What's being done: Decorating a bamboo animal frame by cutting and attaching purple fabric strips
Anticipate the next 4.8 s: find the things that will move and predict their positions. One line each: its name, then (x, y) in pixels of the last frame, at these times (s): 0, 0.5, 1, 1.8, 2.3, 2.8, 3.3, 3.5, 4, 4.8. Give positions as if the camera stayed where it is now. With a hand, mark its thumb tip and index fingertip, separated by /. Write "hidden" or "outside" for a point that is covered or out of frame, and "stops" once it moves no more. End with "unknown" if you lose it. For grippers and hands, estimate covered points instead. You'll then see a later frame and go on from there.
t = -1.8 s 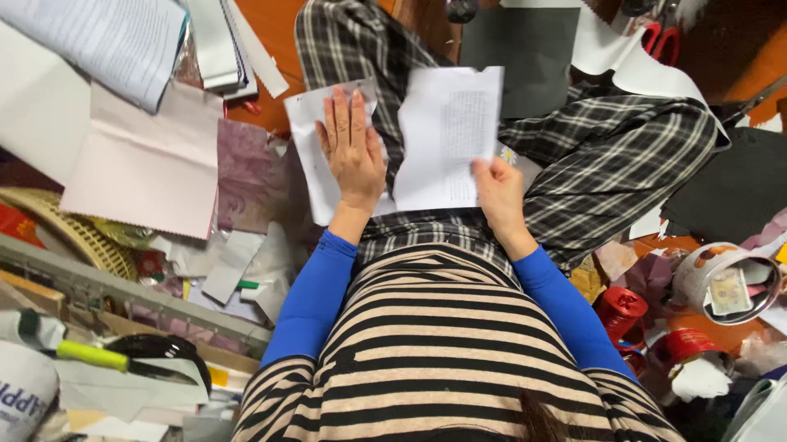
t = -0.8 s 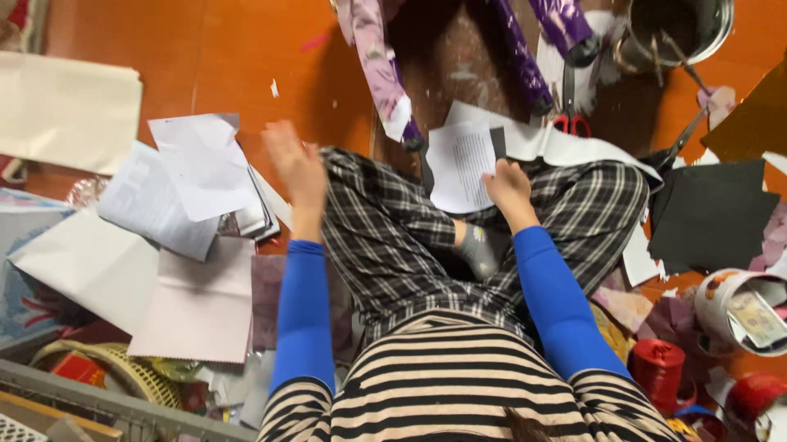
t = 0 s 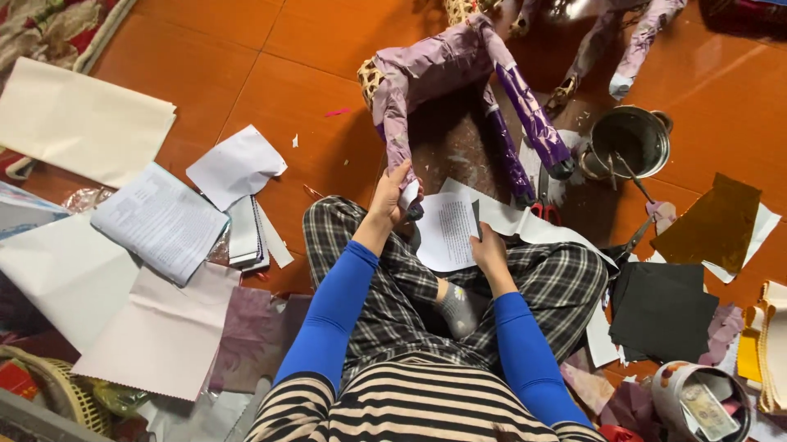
torn printed white paper: (445, 231) (447, 213) (428, 201) (430, 201) (427, 204) (415, 179) (415, 159) (416, 159) (413, 158) (438, 181)
black paper sheet: (475, 216) (470, 192) (460, 150) (467, 141) (464, 138) (412, 170) (400, 128) (402, 130) (405, 142) (382, 125)
paper-covered bamboo animal frame: (437, 68) (437, 77) (435, 98) (438, 106) (436, 109) (432, 94) (430, 86) (427, 91) (421, 106) (430, 136)
left hand: (410, 158)/(404, 163) (406, 202)/(398, 195) (397, 200)/(397, 193) (390, 200)/(391, 191) (395, 203)/(403, 204) (386, 184)/(408, 190) (412, 175)/(406, 175) (411, 160)/(404, 162) (415, 158)/(405, 158) (427, 170)/(405, 162)
right hand: (471, 237)/(481, 224) (477, 224)/(478, 224) (452, 210)/(457, 197) (456, 196)/(463, 175) (454, 199)/(461, 176) (426, 204)/(422, 209) (415, 168)/(419, 168) (412, 164)/(414, 164) (409, 160)/(415, 164) (423, 221)/(429, 233)

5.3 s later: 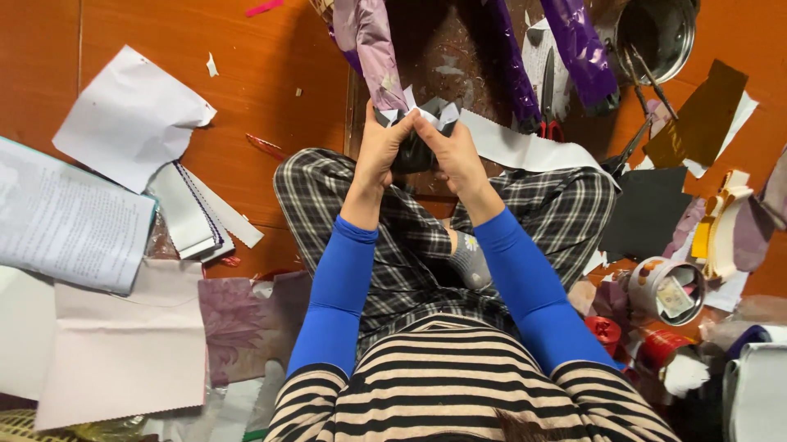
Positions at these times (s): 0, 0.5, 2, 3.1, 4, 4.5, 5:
black paper sheet: (416, 141) (408, 148) (400, 144) (356, 121) (366, 119) (360, 122) (367, 113)
paper-covered bamboo animal frame: (387, 25) (385, 19) (382, 16) outside outside outside outside
purple strip with white backing: (529, 150) (529, 150) (529, 150) (594, 119) (465, 165) (620, 64) (636, 73)
left hand: (418, 109)/(378, 91) (403, 110)/(390, 82) (406, 117)/(394, 112) (362, 87)/(365, 95) (373, 85)/(358, 77) (371, 88)/(368, 95) (372, 80)/(373, 92)
right hand: (411, 111)/(419, 126) (392, 79)/(410, 99) (448, 112)/(432, 84) (618, 111)/(625, 137) (480, 150)/(465, 137) (662, 74)/(679, 51) outside

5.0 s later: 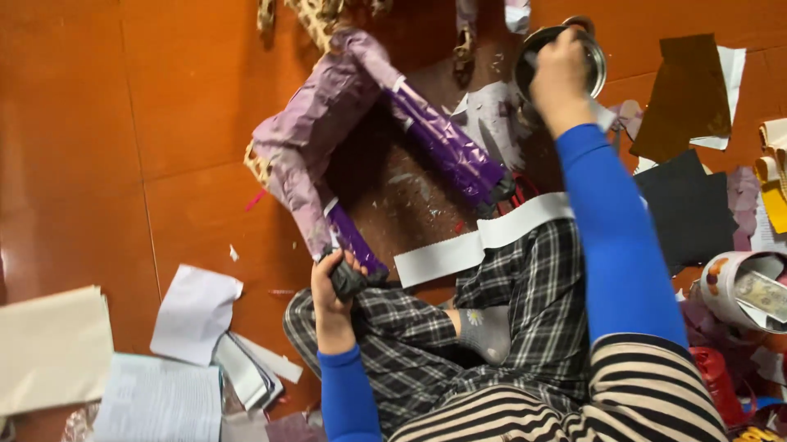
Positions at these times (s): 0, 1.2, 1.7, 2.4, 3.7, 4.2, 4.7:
black paper sheet: (346, 279) (362, 263) hidden hidden hidden hidden hidden
paper-covered bamboo animal frame: (322, 110) (316, 126) (318, 126) (288, 148) (311, 184) (307, 191) (315, 182)
purple strip with white backing: (599, 117) (493, 273) (342, 254) (329, 259) (364, 238) (366, 240) (370, 233)
left hand: (341, 251)/(345, 260) (343, 236)/(342, 231) (328, 239)/(326, 231) (306, 284)/(319, 276) (326, 275)/(310, 266) (364, 271)/(318, 259) (366, 260)/(341, 249)
right hand: (549, 68)/(553, 56) (360, 247)/(338, 237) (341, 281)/(318, 272) (340, 287)/(312, 278) (373, 248)/(384, 255) (371, 248)/(383, 255) (380, 247)/(384, 264)

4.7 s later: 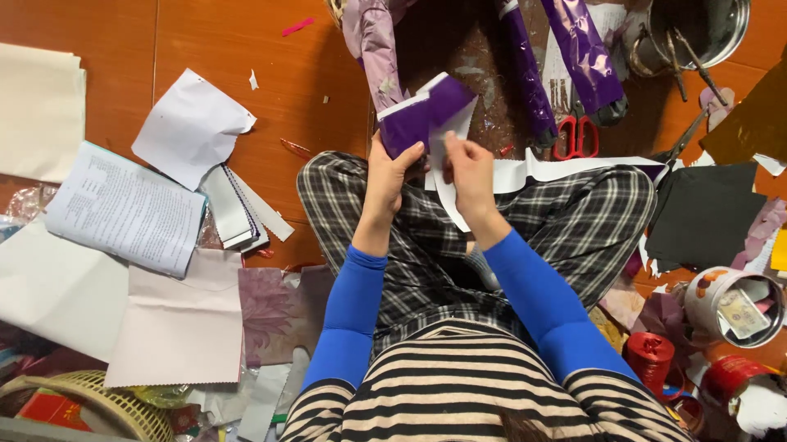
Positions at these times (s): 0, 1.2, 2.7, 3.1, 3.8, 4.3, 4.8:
paper-covered bamboo animal frame: (393, 25) (392, 30) outside outside outside stops
purple strip with white backing: (425, 117) (357, 136) (458, 74) (456, 91) (471, 20) (442, 48) (385, 107)
left hand: (422, 140)/(388, 121) (341, 140)/(283, 133) (422, 133)/(386, 102) (432, 131)/(371, 90) (439, 88)/(422, 25) (408, 107)/(368, 91) (421, 121)/(355, 79)
right hand: (446, 130)/(440, 152) (371, 136)/(389, 113) (370, 105)/(391, 84) (374, 104)/(382, 105) (397, 102)/(409, 111) (418, 100)/(420, 111) (360, 87)/(366, 81)

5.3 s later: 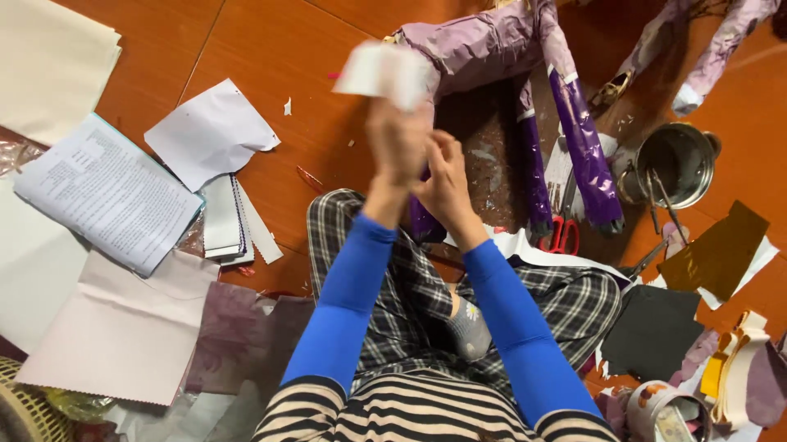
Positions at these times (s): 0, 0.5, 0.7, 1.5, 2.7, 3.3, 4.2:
black paper sheet: (436, 233) (433, 236) (436, 239) (443, 241) (443, 248) (439, 249) (443, 214)
purple strip with white backing: (387, 76) (477, 120) (431, 150) (433, 170) (424, 156) (415, 139) (415, 108)
left hand: (431, 95)/(392, 57) (448, 152)/(400, 122) (447, 156)/(401, 124) (430, 131)/(391, 101) (414, 102)/(414, 86) (412, 94)/(393, 65) (385, 143)/(348, 125)
right hand: (405, 168)/(426, 129) (450, 141)/(457, 160) (464, 149)/(459, 148) (418, 103)/(409, 120) (415, 113)/(408, 132) (408, 112)/(406, 124) (408, 158)/(414, 133)

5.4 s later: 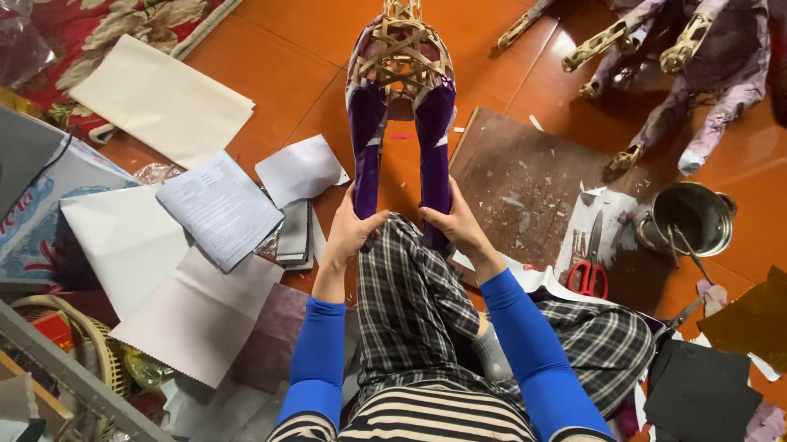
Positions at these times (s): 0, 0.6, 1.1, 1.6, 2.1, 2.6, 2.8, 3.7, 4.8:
paper-covered bamboo animal frame: (401, 80) (392, 81) (409, 84) (423, 159) stops
purple strip with white backing: (535, 280) (535, 280) (501, 269) (502, 281) (515, 308) (605, 255) (625, 246) (611, 245) (503, 293)
left hand: (391, 211)/(360, 173) (370, 210)/(341, 179) (353, 208)/(330, 184) (402, 272)/(399, 271) (511, 290)/(535, 256) (558, 241)/(586, 223) (554, 229)/(574, 215) (541, 235)/(542, 232) (494, 295)/(499, 293)
right hand: (415, 213)/(435, 168) (475, 234)/(479, 212) (511, 280)/(527, 254) (515, 274)/(517, 274) (525, 286)/(513, 272) (648, 203)/(683, 231) (657, 196)/(687, 219) (650, 188)/(656, 186) (499, 287)/(500, 299)

